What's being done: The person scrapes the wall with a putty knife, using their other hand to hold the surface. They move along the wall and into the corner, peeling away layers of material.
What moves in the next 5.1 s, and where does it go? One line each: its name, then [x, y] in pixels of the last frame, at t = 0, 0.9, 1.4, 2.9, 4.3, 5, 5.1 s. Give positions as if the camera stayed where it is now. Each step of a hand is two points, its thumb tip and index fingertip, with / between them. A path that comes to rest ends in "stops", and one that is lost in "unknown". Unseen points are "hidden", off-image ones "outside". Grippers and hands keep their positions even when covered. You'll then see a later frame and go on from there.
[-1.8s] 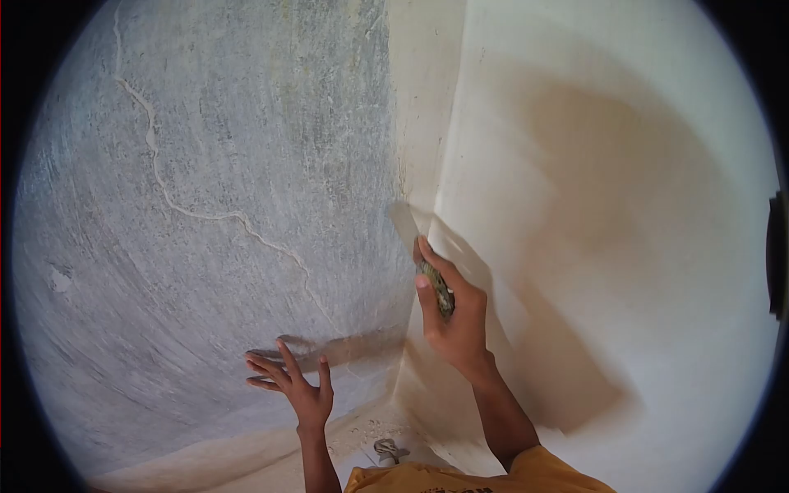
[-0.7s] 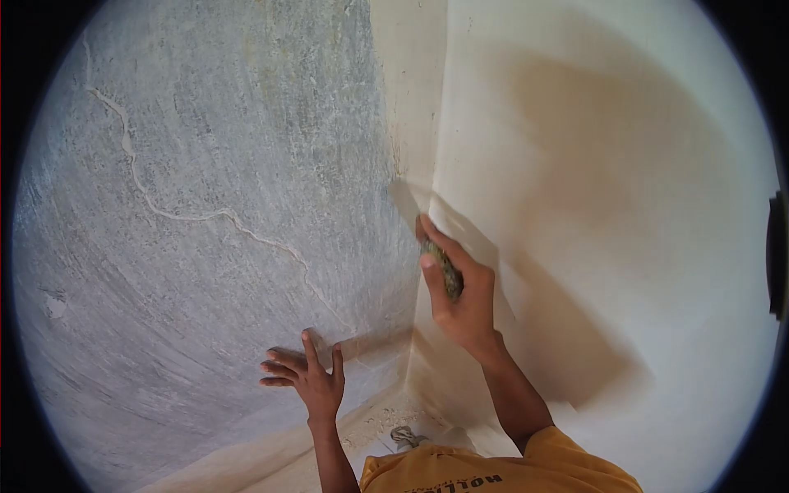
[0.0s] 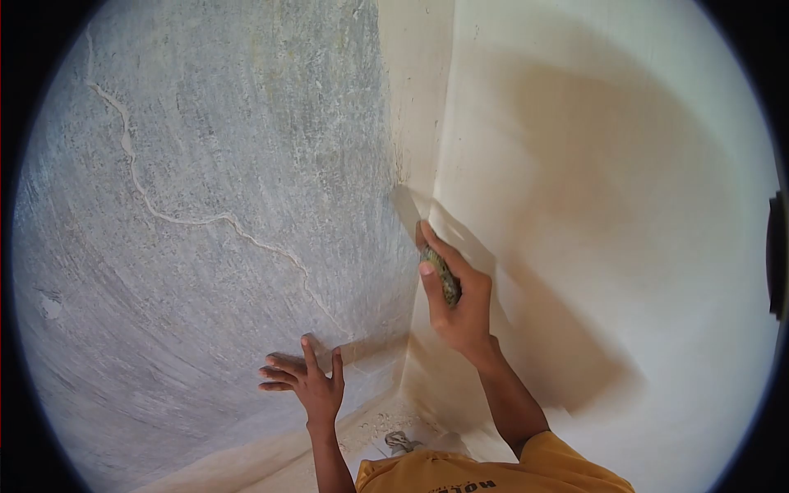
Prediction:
putty knife with camouflage handle: [427, 246] [424, 237] [420, 249] [423, 284] [441, 237] [436, 257] [434, 259]
right hand: [426, 264]/[431, 225] [421, 258]/[429, 215] [421, 266]/[426, 225] [424, 299]/[425, 264] [441, 255]/[436, 216] [440, 273]/[430, 245] [441, 274]/[434, 241]

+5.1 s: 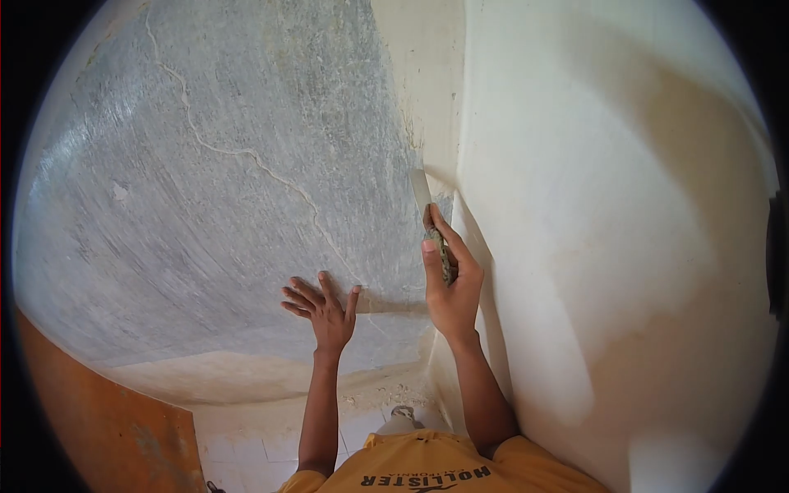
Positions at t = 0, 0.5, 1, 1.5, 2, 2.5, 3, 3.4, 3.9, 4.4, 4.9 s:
putty knife with camouflage handle: [430, 228] [430, 231] [433, 228] [423, 230] [426, 230] [430, 218] [426, 233] [428, 228] [430, 197] [428, 224] [433, 223]
right hand: [430, 243]/[437, 212] [427, 243]/[434, 215] [425, 244]/[435, 216] [419, 242]/[430, 210] [420, 243]/[432, 213] [425, 236]/[435, 207] [423, 245]/[433, 214] [426, 240]/[436, 210] [425, 220]/[436, 186] [422, 238]/[434, 204] [428, 238]/[441, 204]

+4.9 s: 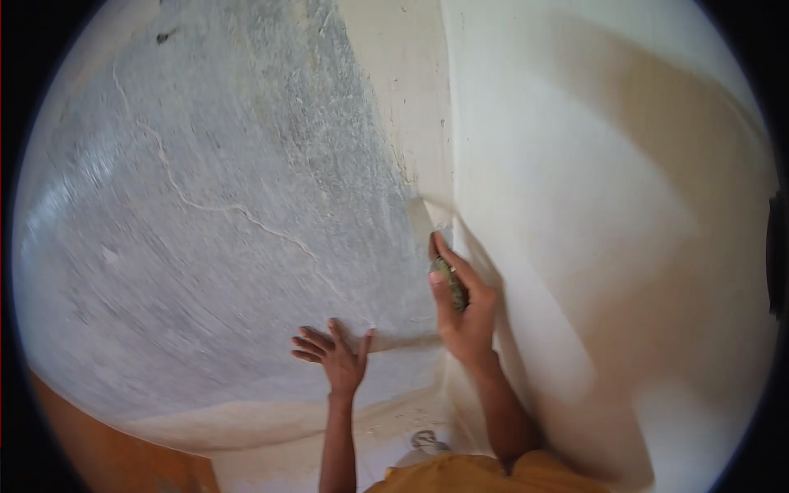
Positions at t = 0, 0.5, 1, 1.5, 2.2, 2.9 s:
putty knife with camouflage handle: [438, 258] [441, 256] [434, 268] [433, 253] [431, 254] [423, 290]
right hand: [434, 274]/[443, 237] [439, 274]/[447, 237] [431, 281]/[439, 243] [429, 270]/[438, 230] [425, 272]/[437, 233] [415, 303]/[428, 271]

